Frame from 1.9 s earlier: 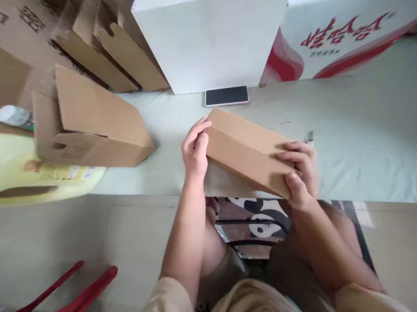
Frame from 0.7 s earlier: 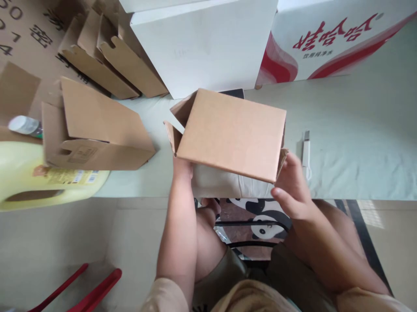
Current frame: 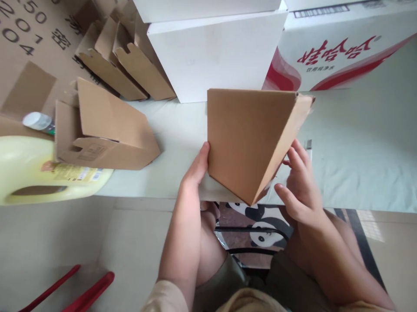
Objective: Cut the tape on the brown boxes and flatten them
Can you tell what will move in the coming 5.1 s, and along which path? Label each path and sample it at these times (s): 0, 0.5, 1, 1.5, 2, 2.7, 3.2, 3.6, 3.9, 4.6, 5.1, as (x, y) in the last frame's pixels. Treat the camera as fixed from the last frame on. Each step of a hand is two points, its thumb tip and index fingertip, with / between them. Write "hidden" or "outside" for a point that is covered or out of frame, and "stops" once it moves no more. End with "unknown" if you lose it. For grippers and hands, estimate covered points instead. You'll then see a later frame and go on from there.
small brown cardboard box: (251, 140) (254, 147) (255, 160) (241, 175) (236, 175) (244, 174) (248, 176) (238, 180) stops
white utility knife: (309, 153) (309, 153) (309, 153) (309, 153) (309, 153) (312, 186) (261, 179) (224, 185) (224, 192) (226, 192) (243, 180)
left hand: (205, 139)/(221, 142) (216, 142)/(230, 151) (230, 153)/(231, 147) (220, 146)/(214, 125) (213, 145)/(210, 130) (216, 143)/(217, 131) (224, 145)/(228, 132) stops
right hand: (273, 185)/(289, 147) (275, 189)/(278, 157) (272, 184)/(262, 160) (258, 197)/(243, 175) (281, 173)/(286, 159) (314, 173)/(307, 166) (255, 161)/(268, 152) (235, 170)/(233, 166) (240, 175)/(235, 173) (238, 174)/(239, 174) (244, 163)/(242, 159)

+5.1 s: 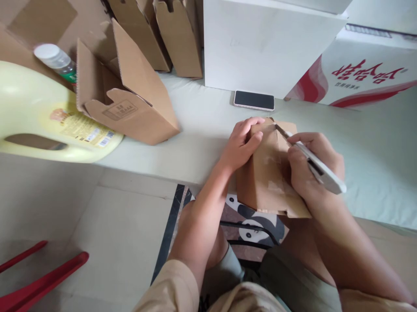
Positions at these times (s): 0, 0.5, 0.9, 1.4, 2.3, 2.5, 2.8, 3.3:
white utility knife: (311, 160) (303, 159) (306, 159) (314, 163) (314, 204) (315, 209) (314, 214) (318, 227)
right hand: (288, 151)/(284, 147) (282, 150)/(282, 146) (283, 148)/(283, 147) (289, 151)/(288, 152) (285, 188)/(286, 183) (288, 194)/(289, 189) (287, 201)/(288, 193) (289, 207)/(289, 202)

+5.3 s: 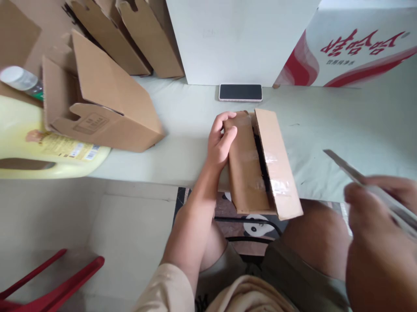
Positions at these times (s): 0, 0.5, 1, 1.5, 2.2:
small brown cardboard box: (261, 163) (261, 161) (261, 152) (279, 107) (277, 110)
white utility knife: (371, 191) (313, 156) stops
left hand: (234, 127)/(234, 117) (232, 123)/(227, 117) (231, 122)/(222, 123) (228, 121)/(226, 118) (236, 118)/(221, 114)
right hand: (347, 186)/(351, 178) (299, 167)/(304, 149) (297, 178)/(285, 164) (316, 119)/(318, 110) (293, 139)/(315, 114)

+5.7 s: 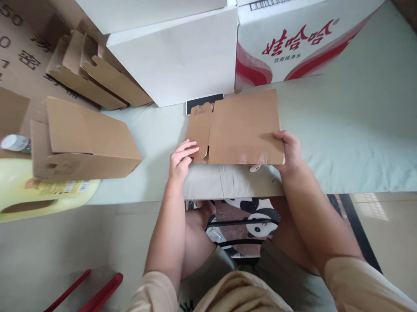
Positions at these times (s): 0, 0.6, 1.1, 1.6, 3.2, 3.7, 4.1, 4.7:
small brown cardboard box: (236, 130) (264, 142) outside hidden hidden hidden hidden hidden
small brown cardboard box: (83, 143) (83, 143) (83, 143) (83, 143) (217, 181) (227, 170) stops
left hand: (190, 158)/(199, 150) (187, 145)/(194, 149) (202, 146)/(207, 153) (198, 149)/(203, 153) (146, 200)/(166, 166) (170, 178)/(189, 164) (177, 173)/(192, 159) (183, 167)/(185, 148)
right hand: (270, 130)/(259, 134) (303, 154)/(297, 153) outside/(395, 109) (324, 109)/(319, 127) (271, 172)/(268, 161) (263, 165)/(256, 170) (295, 200)/(275, 171) (269, 173)/(255, 167)

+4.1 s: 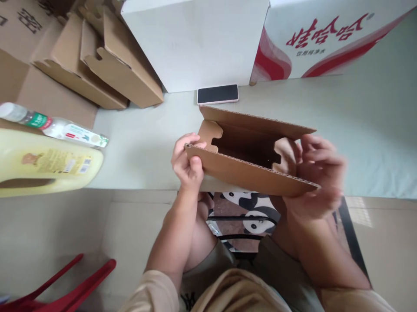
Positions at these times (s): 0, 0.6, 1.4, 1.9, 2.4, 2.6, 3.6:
small brown cardboard box: (251, 154) (244, 159) (238, 134) (237, 119) (243, 131) (242, 129) (231, 134)
left hand: (193, 158)/(206, 146) (196, 154)/(198, 135) (183, 131)/(184, 123) unknown
right hand: (329, 191)/(302, 162) (286, 167)/(273, 159) (278, 166)/(265, 147) (253, 173)/(261, 136) (241, 177)/(269, 132) (243, 175)/(269, 133) (248, 179)/(266, 138)

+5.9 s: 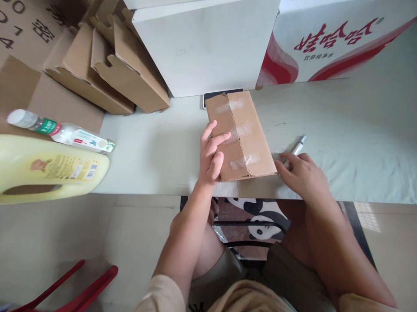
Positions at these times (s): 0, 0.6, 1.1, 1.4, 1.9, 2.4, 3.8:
white utility knife: (295, 153) (333, 155) (310, 205) (305, 194) (296, 196) (308, 202) (290, 203)
right hand: (276, 160)/(280, 155) (329, 169)/(335, 165) (303, 214)/(284, 201) (292, 194)/(277, 179) (278, 194)/(271, 183) (284, 196)/(274, 188) (274, 196)/(263, 196)

